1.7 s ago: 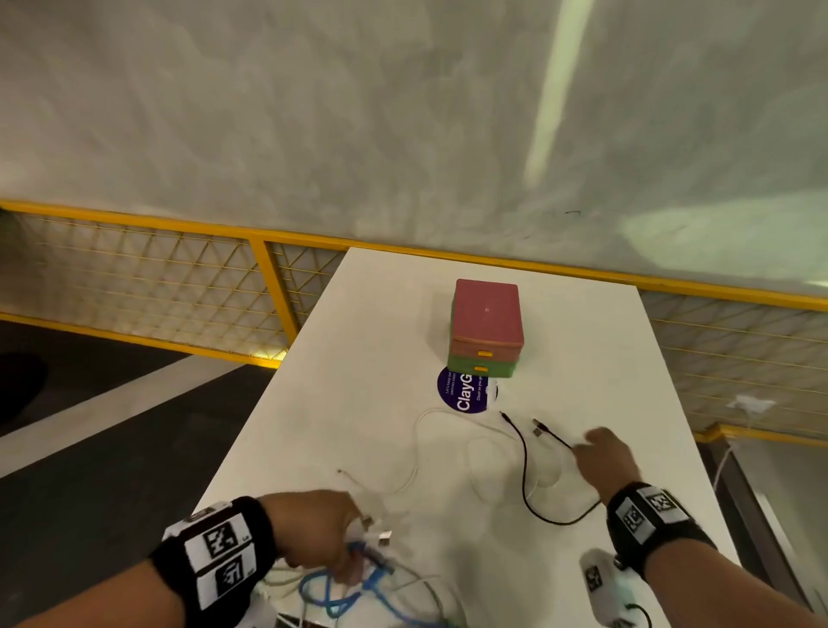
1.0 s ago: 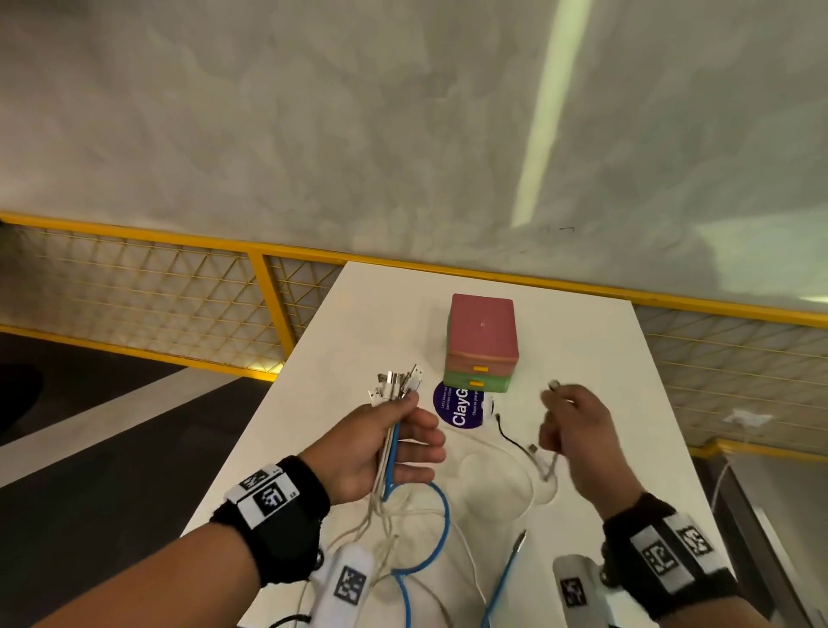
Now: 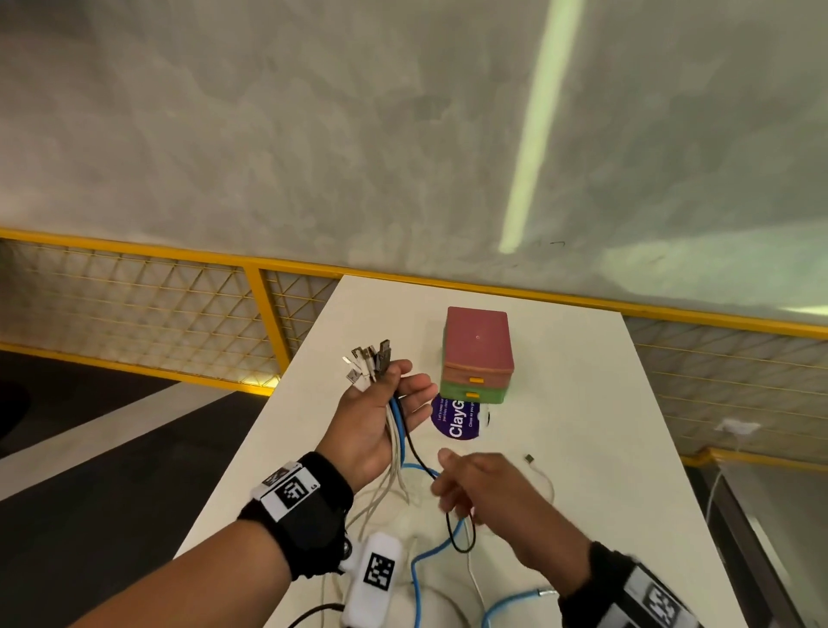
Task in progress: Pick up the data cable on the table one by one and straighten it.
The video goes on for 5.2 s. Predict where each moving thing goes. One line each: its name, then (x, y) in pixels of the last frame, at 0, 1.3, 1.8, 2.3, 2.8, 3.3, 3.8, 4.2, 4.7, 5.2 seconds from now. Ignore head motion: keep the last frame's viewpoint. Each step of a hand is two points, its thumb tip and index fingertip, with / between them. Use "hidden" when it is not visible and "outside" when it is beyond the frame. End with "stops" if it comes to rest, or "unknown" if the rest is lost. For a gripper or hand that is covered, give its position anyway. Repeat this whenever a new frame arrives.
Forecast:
bundle of white and blue data cables: (393, 447) (420, 526) (400, 520) (423, 547) (402, 508) (394, 447) (397, 449) (395, 453) (341, 524) (430, 442)
black data cable: (437, 479) (396, 576) (376, 612) (401, 600) (424, 590) (401, 516) (413, 520) (411, 539) outside outside
white data cable: (541, 477) (541, 477) (541, 477) (541, 477) (541, 477) (453, 367) (420, 421) (429, 424) (482, 466) (472, 443)
left hand: (394, 368)/(413, 369) (439, 547)/(440, 535) (437, 499)/(439, 524) (438, 560)/(436, 568) (426, 519)/(432, 528) (411, 380)/(440, 386) (409, 371)/(436, 379) (403, 374)/(422, 419) (386, 499)/(366, 532) (461, 457)/(462, 449)
right hand: (442, 450)/(438, 492) (496, 414)/(487, 438) (547, 501)/(558, 507) (536, 502)/(552, 508) (534, 503)/(536, 501) (458, 390)/(457, 372) (447, 414)/(440, 423) (439, 398)/(423, 425) (521, 392)/(513, 395) (467, 400)/(451, 403)

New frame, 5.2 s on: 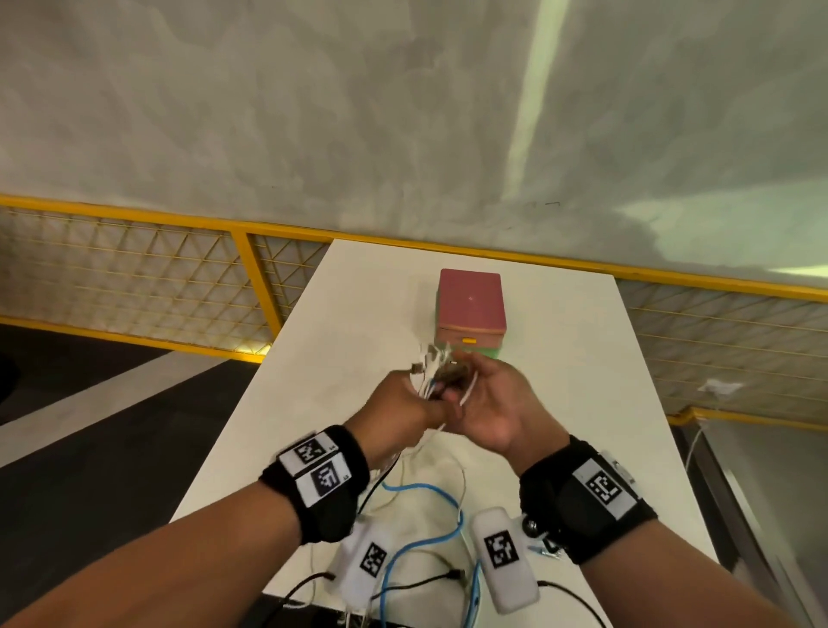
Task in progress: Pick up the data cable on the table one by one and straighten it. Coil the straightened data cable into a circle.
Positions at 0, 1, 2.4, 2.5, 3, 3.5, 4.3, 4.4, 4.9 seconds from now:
bundle of white and blue data cables: (424, 395) (427, 473) (448, 341) (438, 333) (444, 396) (462, 344) (428, 341) (428, 336) (439, 389)
black data cable: (395, 588) (419, 611) (475, 472) (498, 480) hidden hidden hidden hidden hidden
white data cable: (466, 395) (513, 407) hidden hidden hidden hidden hidden hidden hidden
left hand: (454, 409)/(455, 402) (456, 494)/(456, 481) (473, 249)/(521, 269) (453, 221)/(512, 246) (493, 399)/(504, 476) (454, 347)/(449, 361) (454, 275)/(476, 281) (449, 279)/(465, 260) (490, 344)/(500, 403)
right hand: (461, 356)/(445, 358) (512, 359)/(504, 355) (441, 374)/(431, 337) (433, 399)/(420, 379) (469, 389)/(444, 383) (462, 357)/(449, 364) (433, 379)/(420, 328) (422, 378)/(409, 331) (447, 436)/(444, 433)

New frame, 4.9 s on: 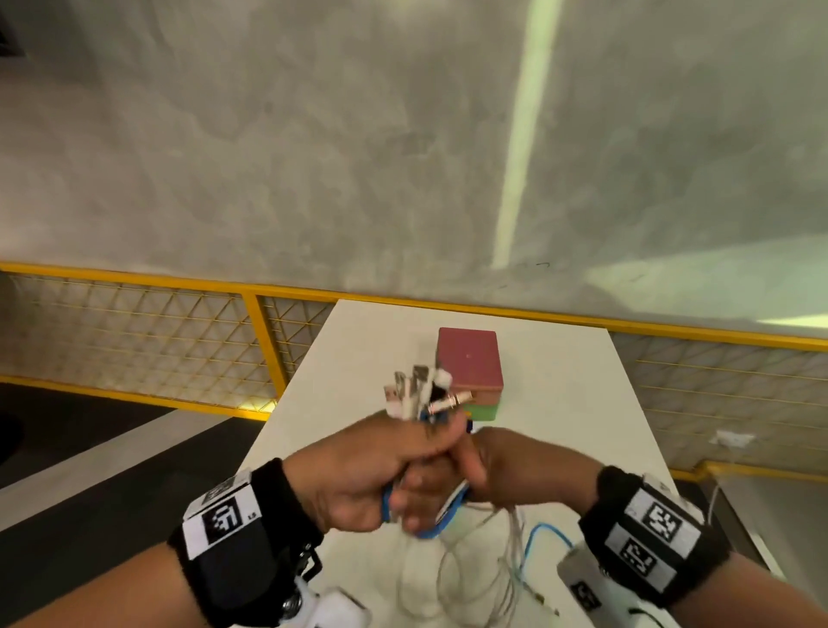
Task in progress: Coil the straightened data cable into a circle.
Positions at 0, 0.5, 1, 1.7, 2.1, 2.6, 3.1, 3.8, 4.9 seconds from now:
bundle of white and blue data cables: (431, 453) (421, 427) (406, 413) (395, 395) (417, 483) (416, 403) (400, 385) (452, 426) (493, 435)
left hand: (470, 414)/(482, 468) (444, 438)/(465, 445) (418, 341)/(455, 354) (399, 317)/(432, 337) (458, 488)/(459, 520) (423, 370)/(443, 385) (408, 346)/(412, 345) (475, 411)/(466, 436) (485, 436)/(511, 407)
right hand: (442, 499)/(439, 496) (434, 414)/(417, 421) (413, 410)/(387, 347) (428, 513)/(413, 515) (452, 466)/(450, 465) (438, 412)/(417, 407) (421, 441)/(422, 370) (454, 413)/(448, 422) (479, 430)/(531, 347)

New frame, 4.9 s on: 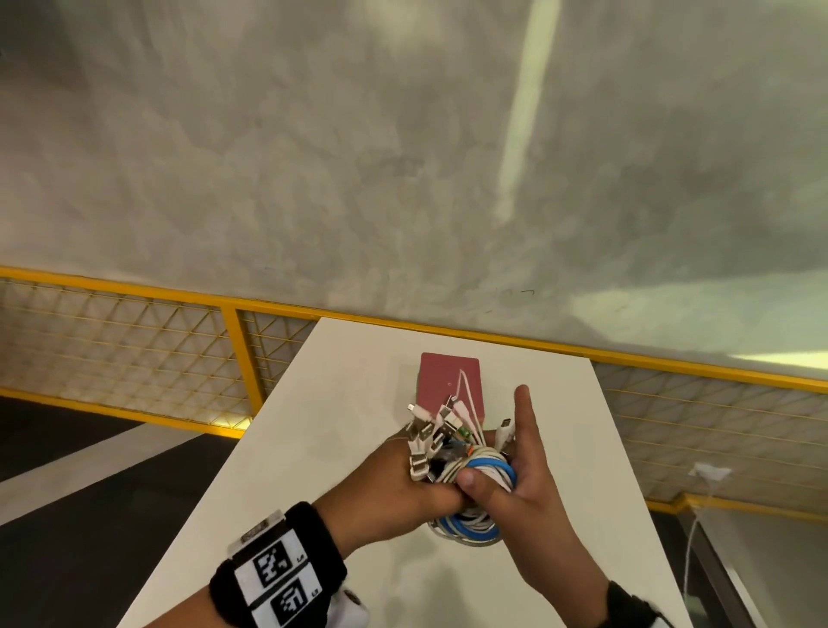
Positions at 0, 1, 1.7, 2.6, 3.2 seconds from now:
bundle of white and blue data cables: (468, 486) (477, 463) (435, 452) (427, 445) (420, 425)
left hand: (460, 486)/(488, 456) (470, 455)/(448, 385) (443, 428)/(454, 402) (430, 420)/(437, 408) (411, 401)/(427, 396)
right hand: (455, 478)/(511, 391) (462, 457)/(453, 407) (431, 410)/(425, 414) (436, 375)/(461, 346) (453, 434)/(441, 429)

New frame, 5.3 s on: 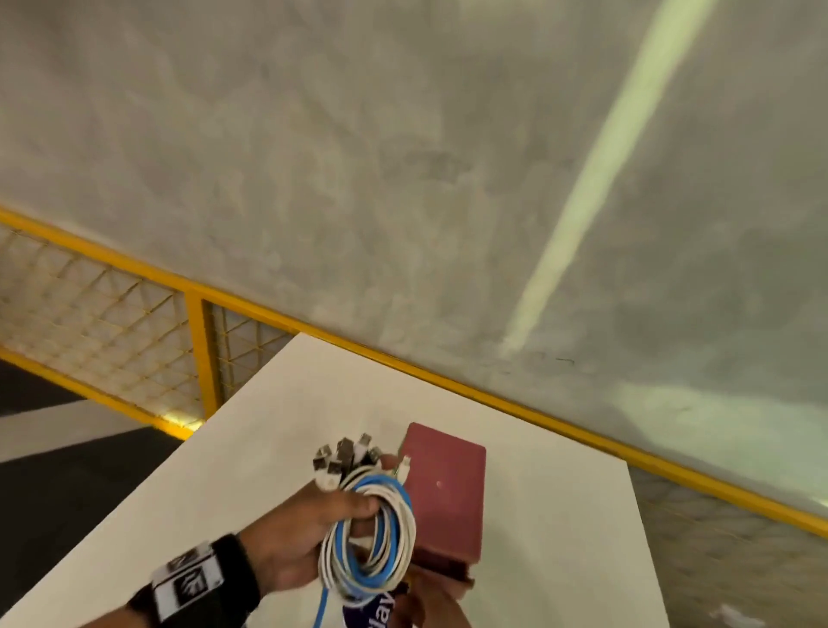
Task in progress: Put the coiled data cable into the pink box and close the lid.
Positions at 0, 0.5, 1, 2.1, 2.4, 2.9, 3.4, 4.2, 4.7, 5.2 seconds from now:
bundle of white and blue data cables: (367, 533) (385, 561) (402, 589) (420, 623) (423, 623) outside outside (412, 613) (418, 609) (412, 595)

